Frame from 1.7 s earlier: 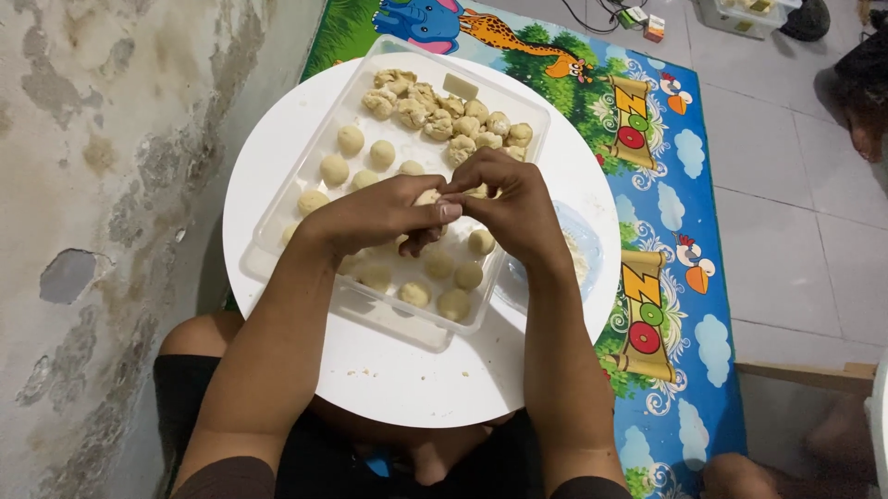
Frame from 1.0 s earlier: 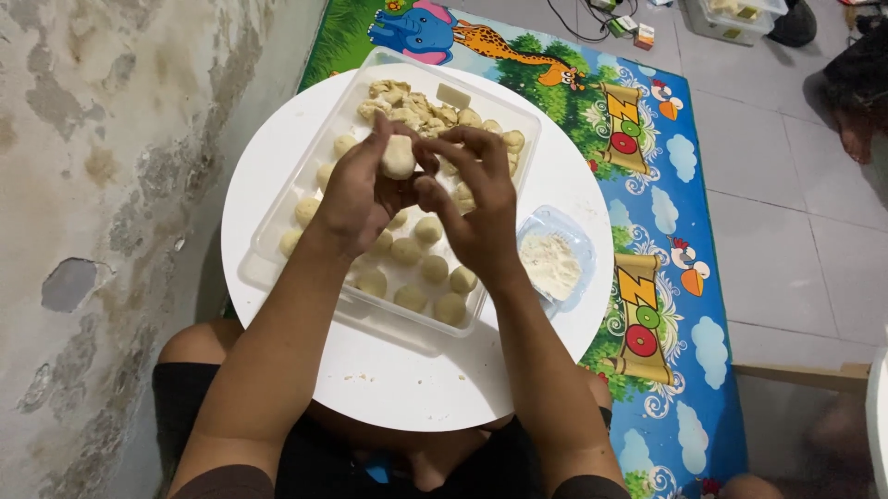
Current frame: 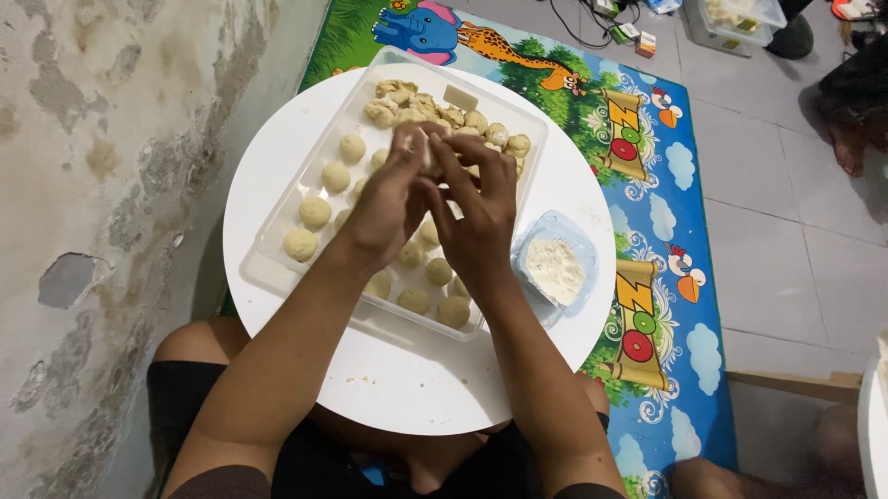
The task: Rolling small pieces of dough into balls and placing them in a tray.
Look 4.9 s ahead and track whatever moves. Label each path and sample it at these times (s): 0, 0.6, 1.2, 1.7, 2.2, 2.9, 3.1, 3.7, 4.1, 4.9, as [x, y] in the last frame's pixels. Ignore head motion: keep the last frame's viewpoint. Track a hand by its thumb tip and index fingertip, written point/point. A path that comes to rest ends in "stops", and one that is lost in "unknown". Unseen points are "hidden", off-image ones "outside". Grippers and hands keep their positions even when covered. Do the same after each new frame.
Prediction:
smooth dough ball: [429, 155] [428, 179] [421, 192] [408, 192] hidden hidden hidden hidden hidden [392, 191]
left hand: [413, 132]/[441, 131] [435, 154]/[453, 153] [403, 118]/[439, 120] [418, 140]/[442, 118] [482, 224]/[512, 175] [361, 177]/[459, 148] [404, 162]/[499, 167] [373, 234]/[424, 170] [392, 149]/[480, 146] [355, 121]/[405, 89]
right hand: [419, 172]/[434, 133] [409, 189]/[421, 135] [434, 177]/[441, 140] [492, 167]/[496, 131] [377, 247]/[396, 132] [366, 286]/[373, 160] [392, 252]/[400, 144] [355, 293]/[351, 170] [371, 262]/[366, 157] [396, 209]/[397, 160]

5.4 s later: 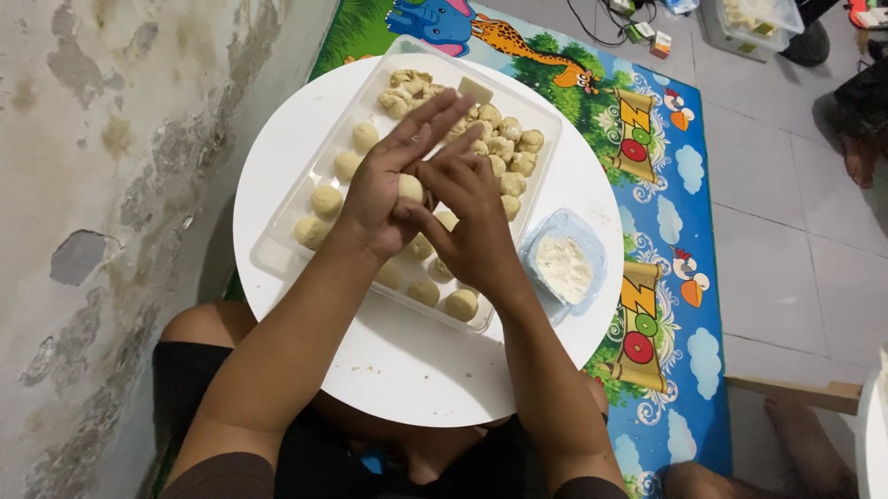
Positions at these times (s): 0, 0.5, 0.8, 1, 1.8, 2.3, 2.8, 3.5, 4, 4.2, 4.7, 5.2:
left hand: [419, 126]/[445, 94] [385, 114]/[444, 116] [373, 119]/[448, 130] [394, 117]/[453, 119] [382, 106]/[450, 100] [399, 116]/[438, 86] [405, 122]/[449, 103] [397, 118]/[448, 105] [420, 132]/[447, 100] [391, 123]/[436, 102] [390, 112]/[439, 113] [390, 120]/[448, 125]
right hand: [398, 210]/[403, 167] [397, 215]/[388, 179] [406, 213]/[396, 177] [412, 197]/[414, 162] [399, 204]/[389, 175] [408, 214]/[415, 152] [402, 205]/[415, 147] [395, 220]/[400, 169] [412, 205]/[444, 133] [419, 205]/[398, 167] [417, 202]/[399, 166] [423, 198]/[394, 157]

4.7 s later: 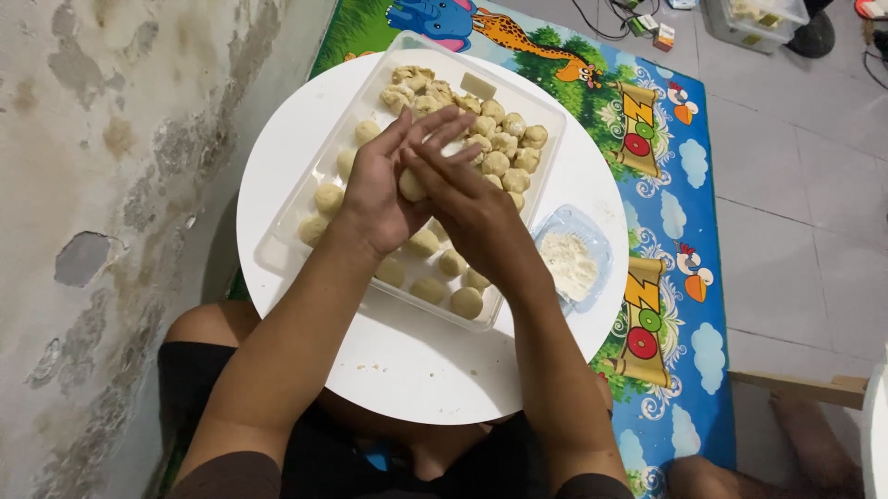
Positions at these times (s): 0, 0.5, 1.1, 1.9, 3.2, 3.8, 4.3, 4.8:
smooth dough ball: [412, 183] [403, 182] [474, 158] hidden hidden [468, 183] stops
pale dough piece: [493, 187] [493, 187] [493, 187] hidden [439, 152] [426, 163] [447, 151] [394, 187]
left hand: [397, 107]/[446, 109] [397, 115]/[455, 121] [366, 103]/[408, 95] [368, 104]/[396, 121] [440, 95]/[465, 112] [409, 94]/[427, 146] [373, 94]/[426, 113] [348, 87]/[363, 160]
right hand: [423, 198]/[406, 161] [429, 194]/[402, 152] [462, 177]/[466, 141] [444, 205]/[451, 182] [424, 168]/[438, 130] [463, 150]/[456, 142] [438, 161]/[453, 137] [462, 172]/[453, 162]

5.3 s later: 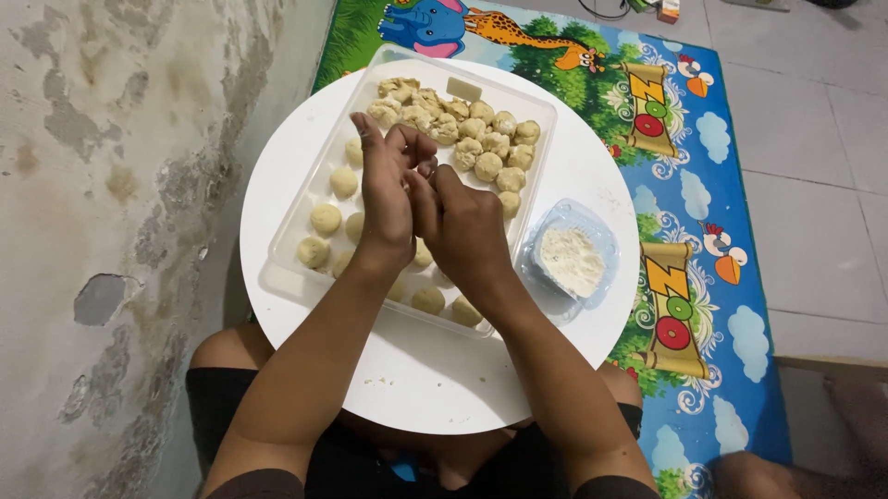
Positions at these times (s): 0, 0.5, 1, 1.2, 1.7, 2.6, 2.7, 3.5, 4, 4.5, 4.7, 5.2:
pale dough piece: [396, 193] [422, 189] [453, 188] [450, 176] [448, 182] [445, 193] [449, 182] [452, 181] [450, 156] [455, 148] [455, 153] [447, 143]
left hand: [348, 114]/[423, 143] [391, 114]/[404, 178] [417, 131]/[450, 184] [415, 129]/[438, 180] [450, 138]/[444, 163] [416, 122]/[439, 178] [427, 129]/[443, 181] [452, 137]/[457, 178] [424, 128]/[431, 162] [421, 129]/[425, 169] [427, 136]/[428, 174] [419, 127]/[429, 157]
right hand: [411, 170]/[433, 201] [446, 175]/[436, 194] [494, 132]/[469, 203] [488, 143]/[455, 204] [453, 146]/[442, 206] [471, 138]/[467, 197] [476, 136]/[468, 198] [481, 135]/[458, 196] [448, 146]/[445, 157] [444, 156]/[440, 174] [444, 158]/[441, 175] [445, 163]/[437, 176]

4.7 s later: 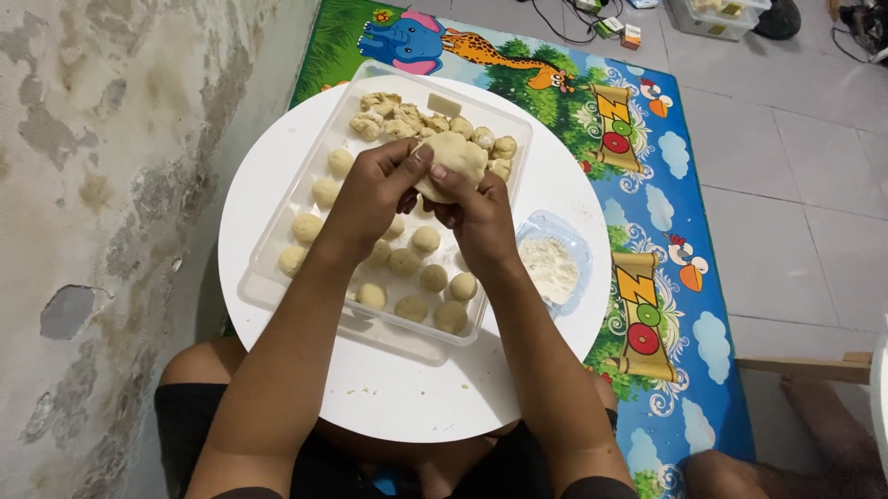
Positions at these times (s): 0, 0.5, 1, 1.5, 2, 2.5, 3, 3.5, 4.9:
pale dough piece: [450, 165] [442, 155] [440, 162] [423, 160] [419, 177] [443, 182] [450, 206] [440, 229] [433, 201]
left hand: [423, 148]/[423, 184] [417, 139]/[425, 168] [435, 158]/[428, 172] [441, 163]/[425, 169] [409, 138]/[415, 163] [441, 158]/[437, 188] [431, 154]/[450, 195] [422, 143]/[422, 214] [406, 132]/[411, 198]
right hand: [439, 169]/[435, 186] [441, 174]/[432, 186] [461, 153]/[451, 167] [449, 162]/[446, 158] [441, 168]/[438, 174] [482, 143]/[465, 169] [477, 146]/[470, 213] [477, 169]/[432, 207] [482, 147]/[435, 191]

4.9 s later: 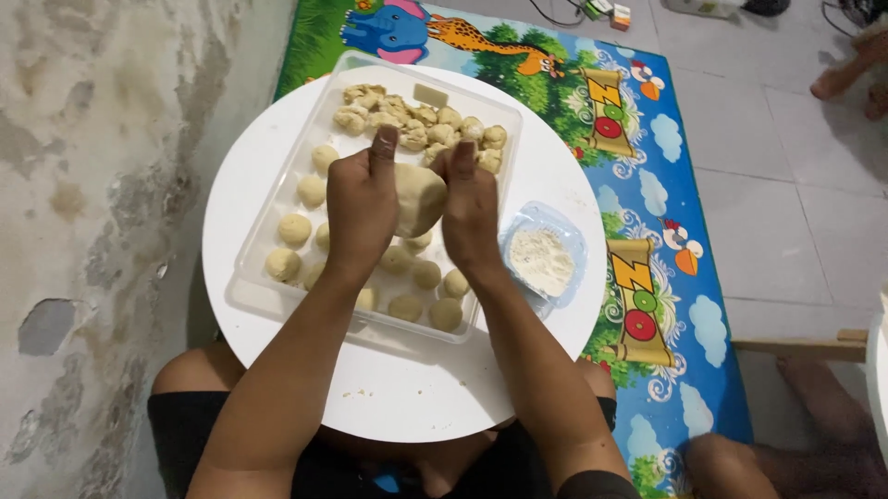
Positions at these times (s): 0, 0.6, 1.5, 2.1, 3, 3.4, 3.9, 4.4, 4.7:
pale dough piece: [418, 200] [427, 208] [418, 210] [417, 216] [413, 191] [428, 181] [427, 177] [432, 190] [435, 178]
left hand: [387, 129]/[395, 197] [401, 139]/[415, 197] [408, 141]/[398, 205] [404, 139]/[406, 200] [416, 153]/[421, 169] [419, 156]/[421, 179] [385, 144]/[415, 169] [422, 160]/[425, 183] [428, 158]/[427, 181]
right hand: [466, 142]/[420, 188] [461, 140]/[449, 204] [480, 148]/[430, 199] [429, 154]/[432, 214] [440, 161]/[423, 173] [445, 149]/[444, 172] [432, 160]/[438, 172] [445, 165]/[448, 178] [452, 148]/[448, 163]

